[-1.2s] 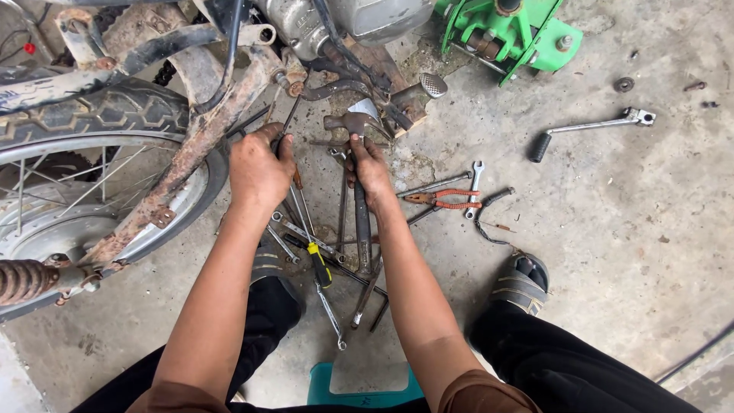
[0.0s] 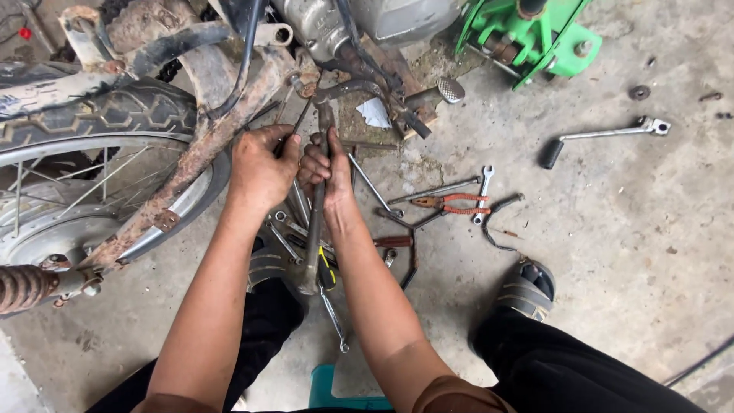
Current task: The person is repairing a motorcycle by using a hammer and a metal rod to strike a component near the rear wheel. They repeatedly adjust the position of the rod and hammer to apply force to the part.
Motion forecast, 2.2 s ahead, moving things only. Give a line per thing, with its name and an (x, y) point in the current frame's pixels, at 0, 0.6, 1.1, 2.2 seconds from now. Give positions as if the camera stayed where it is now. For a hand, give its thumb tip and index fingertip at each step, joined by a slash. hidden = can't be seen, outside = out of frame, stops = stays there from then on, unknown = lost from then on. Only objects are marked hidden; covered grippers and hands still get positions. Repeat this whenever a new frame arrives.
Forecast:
claw hammer: (319, 189) (324, 185) (333, 185) (353, 175)
left hand: (299, 141)/(299, 133) (298, 143)/(298, 135) (291, 147)/(291, 136) (286, 131)/(276, 126)
right hand: (332, 134)/(321, 148) (339, 132)/(326, 144) (357, 126)/(339, 140) (346, 134)/(344, 137)

